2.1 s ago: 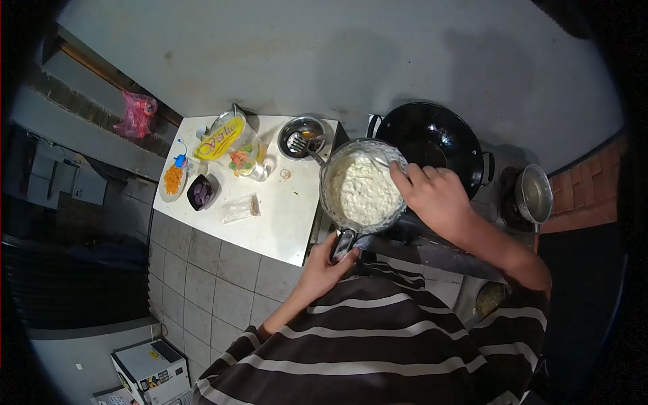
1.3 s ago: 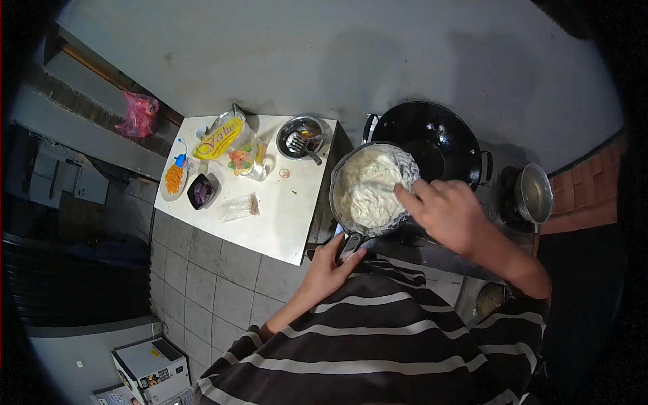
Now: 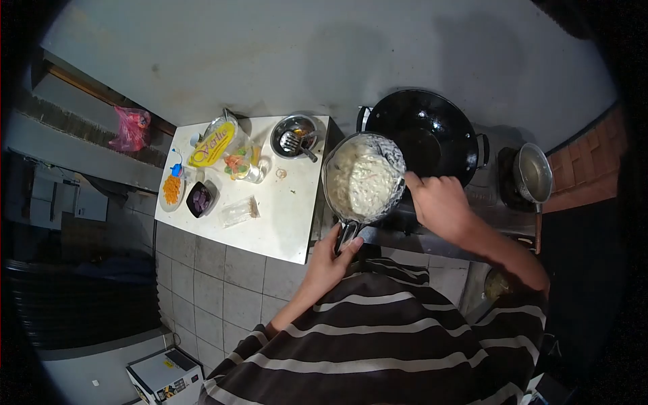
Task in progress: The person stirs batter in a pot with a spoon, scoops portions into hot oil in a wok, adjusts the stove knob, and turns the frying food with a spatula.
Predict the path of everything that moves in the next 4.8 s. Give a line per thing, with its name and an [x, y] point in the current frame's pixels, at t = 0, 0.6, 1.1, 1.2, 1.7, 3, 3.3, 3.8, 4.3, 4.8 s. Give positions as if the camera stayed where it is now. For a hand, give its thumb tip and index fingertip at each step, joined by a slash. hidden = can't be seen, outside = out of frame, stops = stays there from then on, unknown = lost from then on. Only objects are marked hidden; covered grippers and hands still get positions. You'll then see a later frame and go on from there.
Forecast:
clear batter pot with handle: [364, 179] [355, 179] [382, 167] [391, 165] [437, 166] [414, 145] [414, 140] [418, 143] [424, 151] [420, 153]
metal spoon: [399, 175] [376, 189] [409, 176] [420, 174] [472, 165] [455, 139] [450, 142] [452, 144] [458, 137] [460, 141]
left hand: [360, 241]/[352, 233] [342, 233]/[339, 226] [371, 225]/[365, 222] [383, 223]/[376, 220] [436, 224]/[428, 222] [410, 202]/[403, 201] [406, 195]/[397, 193] [408, 200]/[400, 198] [411, 209]/[401, 206] [410, 212]/[400, 208]
right hand: [421, 192]/[413, 180] [387, 188]/[382, 196] [426, 175]/[416, 187] [441, 173]/[430, 186] [491, 172]/[485, 174] [480, 139]/[471, 154] [472, 146]/[465, 156] [488, 168]/[477, 149] [485, 155]/[473, 137] [485, 162]/[480, 153]

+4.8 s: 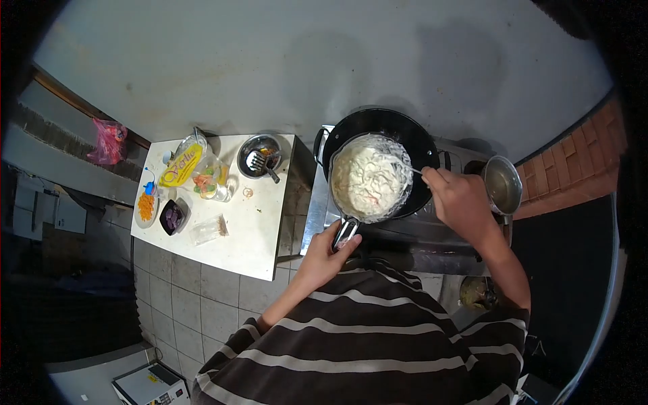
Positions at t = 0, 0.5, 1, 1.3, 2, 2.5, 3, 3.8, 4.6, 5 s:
metal spoon: [409, 168] [393, 200] [382, 203] [387, 202] [386, 184] [399, 170] [386, 200] [392, 204] [397, 191] [387, 201]
right hand: [436, 188]/[430, 180] [410, 209]/[409, 210] [401, 209]/[398, 213] [407, 198]/[398, 210] [423, 204]/[409, 189] [428, 189]/[412, 174] [413, 217]/[406, 211] [412, 203]/[406, 217] [425, 201]/[422, 200] [407, 204]/[405, 212]

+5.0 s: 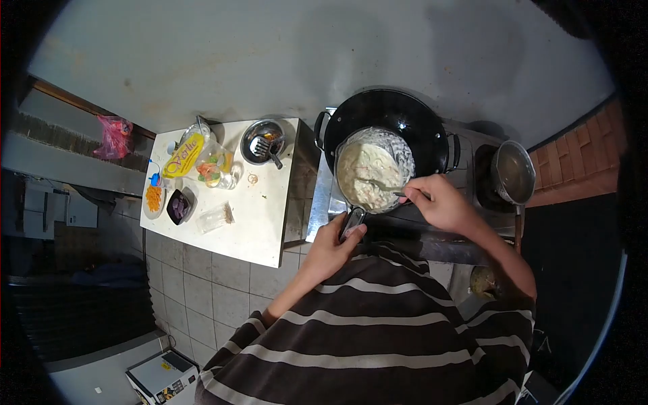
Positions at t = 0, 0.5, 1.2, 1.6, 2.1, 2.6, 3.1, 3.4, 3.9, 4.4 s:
clear batter pot with handle: [375, 170] [374, 171] [375, 168] [376, 169] [373, 167] [382, 167] [384, 167] [381, 168] [361, 159] [354, 158]
metal spoon: [389, 188] [400, 182] [396, 188] [393, 180] [393, 182] [411, 171] [428, 165] [426, 162] [423, 152] [421, 153]
left hand: [364, 227]/[356, 228] [364, 230]/[357, 228] [361, 228]/[355, 224] [358, 225]/[350, 223] [356, 220]/[346, 215] [368, 223]/[360, 226] [370, 222]/[359, 220] [369, 222]/[358, 220] [351, 214]/[344, 209] [344, 212]/[338, 217]
right hand: [411, 192]/[408, 200] [423, 178]/[417, 193] [419, 203]/[416, 200] [417, 196]/[416, 189] [411, 180]/[415, 180] [433, 169]/[439, 172] [447, 165]/[453, 167] [446, 161]/[453, 162] [449, 155]/[454, 156] [439, 146]/[444, 149]

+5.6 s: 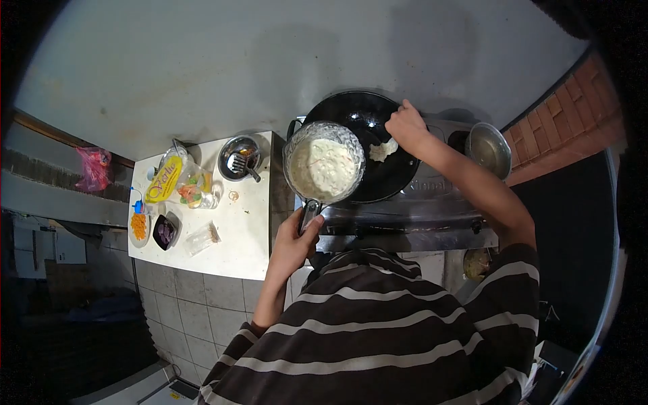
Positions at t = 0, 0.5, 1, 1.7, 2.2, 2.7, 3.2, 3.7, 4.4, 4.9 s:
clear batter pot with handle: [324, 163] [322, 164] [319, 163] [320, 163] [306, 166] [286, 175] [285, 177] [286, 176] [295, 173] [296, 175]
metal spoon: [391, 143] [392, 136] [385, 137] [397, 131] [367, 149] [381, 165] [372, 174] [366, 172] [385, 143] [388, 141]
left hand: [324, 218]/[320, 222] [321, 218]/[318, 222] [319, 217]/[317, 222] [324, 217]/[320, 217] [312, 222]/[308, 227] [290, 229]/[290, 231] [292, 230]/[291, 233] [293, 231]/[292, 235] [298, 228]/[296, 233] [299, 230]/[297, 235]
right hand: [401, 131]/[402, 132] [403, 129]/[403, 129] [404, 137]/[400, 130] [434, 131]/[441, 132] [403, 151]/[414, 151] [399, 161]/[397, 160] [388, 164]/[393, 165] [386, 162]/[390, 167] [401, 135]/[403, 135] [401, 133]/[404, 133]

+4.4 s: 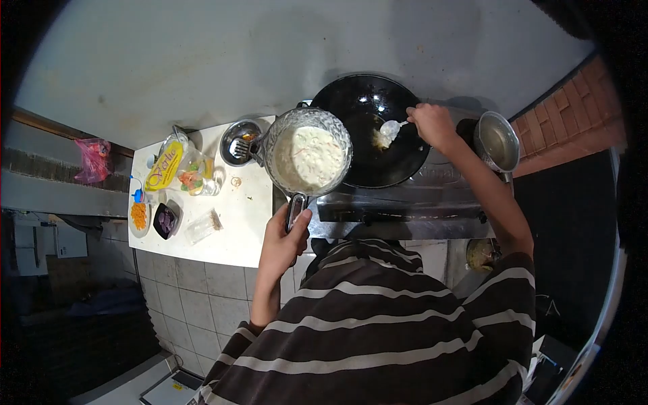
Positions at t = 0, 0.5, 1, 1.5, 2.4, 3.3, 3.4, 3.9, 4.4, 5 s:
clear batter pot with handle: [307, 153] [307, 155] [306, 157] [314, 153] [269, 167] [326, 137] [332, 133] [352, 123] [349, 121] [346, 126]
metal spoon: [397, 127] [399, 125] [403, 114] [357, 131] [258, 164] [349, 112] [348, 121] [391, 118] [351, 137] [387, 121]
left hand: [310, 211]/[307, 217] [311, 213]/[308, 219] [311, 213]/[309, 218] [315, 213]/[313, 214] [264, 229]/[260, 224] [326, 199]/[312, 187] [329, 198]/[318, 190] [347, 185]/[336, 176] [347, 184]/[335, 180] [345, 189]/[333, 186]
right hand: [413, 118]/[415, 118] [412, 117]/[416, 117] [424, 108]/[427, 109] [397, 131]/[395, 125] [287, 176]/[273, 165] [378, 128]/[358, 113] [383, 137]/[362, 122] [415, 133]/[406, 116] [385, 165]/[380, 154] [411, 134]/[402, 119]

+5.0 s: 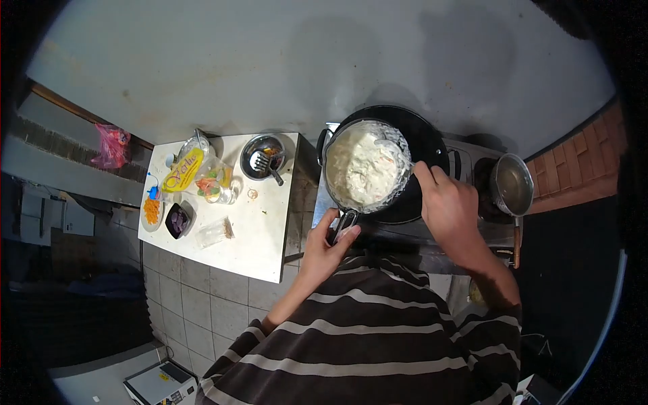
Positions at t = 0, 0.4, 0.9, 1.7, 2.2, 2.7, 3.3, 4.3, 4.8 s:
clear batter pot with handle: [367, 167] [369, 180] [370, 182] [393, 203] [371, 208] [321, 223] [319, 257] [343, 271] [334, 265]
metal spoon: [407, 171] [396, 189] [399, 186] [415, 211] [404, 216] [342, 239] [339, 280] [327, 306] [318, 305]
black stove knob: hidden hidden hidden hidden hidden hidden [381, 253] [381, 239] [381, 238]
left hand: [357, 230]/[347, 223] [360, 237]/[349, 229] [361, 243]/[351, 237] [382, 261]/[372, 254] [358, 267]/[348, 257] [305, 277]/[298, 271] [295, 301]/[296, 284] [325, 311]/[322, 307] [318, 307]/[303, 318]
right hand: [428, 186]/[422, 172] [411, 206]/[411, 200] [421, 195]/[415, 188] [440, 208]/[428, 214] [436, 210]/[420, 215] [356, 247]/[363, 235] [371, 260]/[380, 252] [368, 243]/[370, 235] [369, 241]/[371, 234]

